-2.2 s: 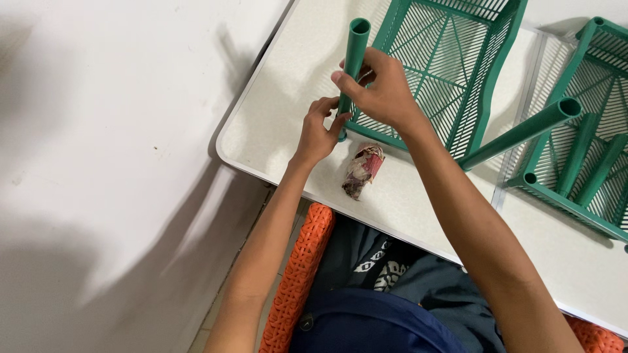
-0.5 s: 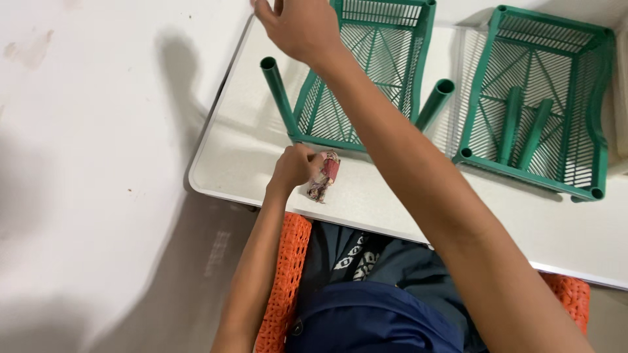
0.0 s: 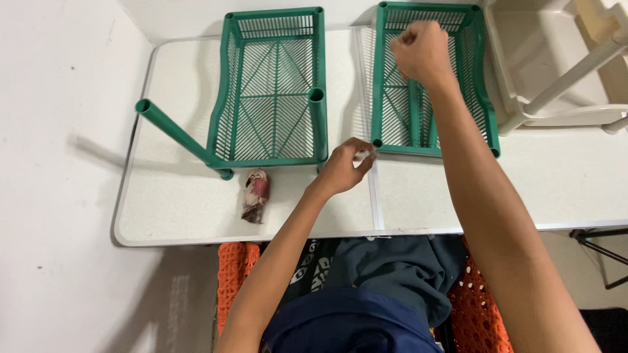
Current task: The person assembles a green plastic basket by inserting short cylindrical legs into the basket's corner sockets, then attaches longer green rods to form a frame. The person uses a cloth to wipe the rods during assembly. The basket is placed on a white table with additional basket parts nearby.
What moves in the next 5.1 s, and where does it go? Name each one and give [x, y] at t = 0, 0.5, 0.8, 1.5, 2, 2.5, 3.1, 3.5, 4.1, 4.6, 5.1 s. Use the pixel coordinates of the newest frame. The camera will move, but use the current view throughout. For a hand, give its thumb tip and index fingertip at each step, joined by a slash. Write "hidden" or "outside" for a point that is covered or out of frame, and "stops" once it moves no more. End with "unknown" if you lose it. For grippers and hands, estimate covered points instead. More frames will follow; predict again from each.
green plastic basket: [273, 90] [273, 90] [258, 86] [246, 98] [236, 104] [236, 100] [237, 99] [239, 99] [240, 99] [237, 106] [245, 124]
green plastic rod: [414, 114] [409, 98] [404, 73] [349, 59] [358, 50] [348, 71] [336, 70] [336, 76] [335, 131] stops
green plastic rod: [434, 129] [434, 129] [434, 129] [434, 129] [434, 129] [434, 129] [434, 129] [434, 129] [434, 129] [433, 112] [398, 23]
left hand: [372, 159]/[373, 152] [337, 119]/[329, 95] [311, 122]/[293, 95] [260, 147]/[272, 124] [265, 141]/[268, 123] [342, 117]/[336, 106] [342, 116]/[335, 110] [328, 125]/[324, 128] [326, 124]/[325, 117] [316, 114]/[316, 122] [326, 138]/[320, 149]
right hand: [395, 39]/[400, 49] [405, 124]/[411, 120] [394, 101]/[408, 96] [343, 87]/[355, 77] [347, 79]/[354, 67] [341, 98]/[343, 85] [279, 29]/[325, 53] [288, 43]/[331, 50] outside [426, 109]/[450, 107] [390, 31]/[402, 21]

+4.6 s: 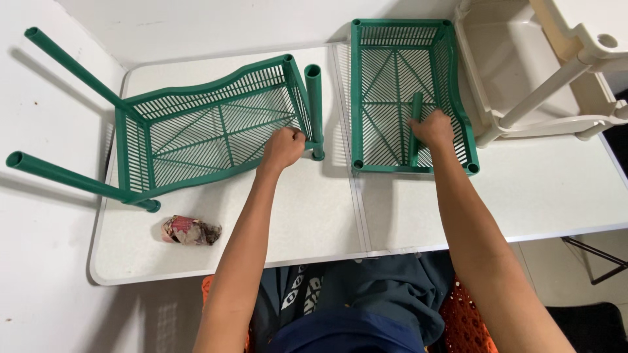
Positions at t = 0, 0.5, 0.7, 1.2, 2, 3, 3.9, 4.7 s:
green plastic basket: [220, 130] [228, 148] [227, 148] [226, 145] [231, 146] stops
green plastic rod: [415, 127] [373, 47] [334, 27] [303, 34] [302, 37] [300, 56] stops
left hand: [300, 134]/[301, 142] [310, 158]/[306, 169] [304, 113]/[306, 108] [308, 82]/[306, 72] [310, 80]/[307, 75] [304, 93]/[307, 85] [301, 94]/[305, 90] [301, 95]/[306, 90]
right hand: [409, 124]/[432, 121] [367, 53]/[379, 43] [330, 42]/[339, 28] [305, 54]/[311, 34] [262, 1]/[293, 17] [275, 42]/[285, 41] [280, 30]/[297, 37] [275, 28]/[294, 35]

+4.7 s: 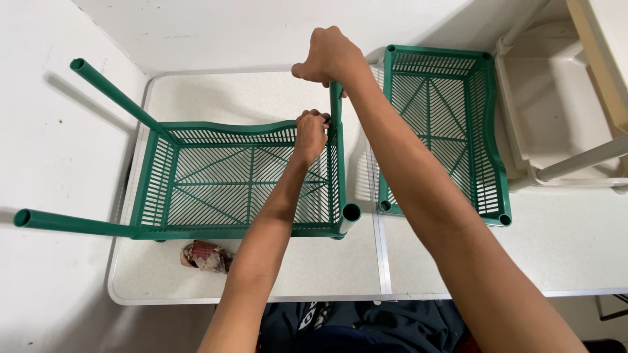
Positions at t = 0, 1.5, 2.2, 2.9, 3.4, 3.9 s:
green plastic basket: [442, 134] [442, 134] [442, 136] [522, 143] [295, 148] [181, 171]
left hand: [323, 125]/[329, 119] [321, 138]/[322, 124] [335, 138]/[339, 129] [318, 138]/[332, 126] [241, 167]/[210, 119] [186, 182]/[188, 148]
right hand: [305, 67]/[324, 75] [371, 85]/[386, 86] [393, 158]/[397, 156] [446, 121]/[457, 108] [334, 156]/[317, 140] [288, 167]/[260, 151]

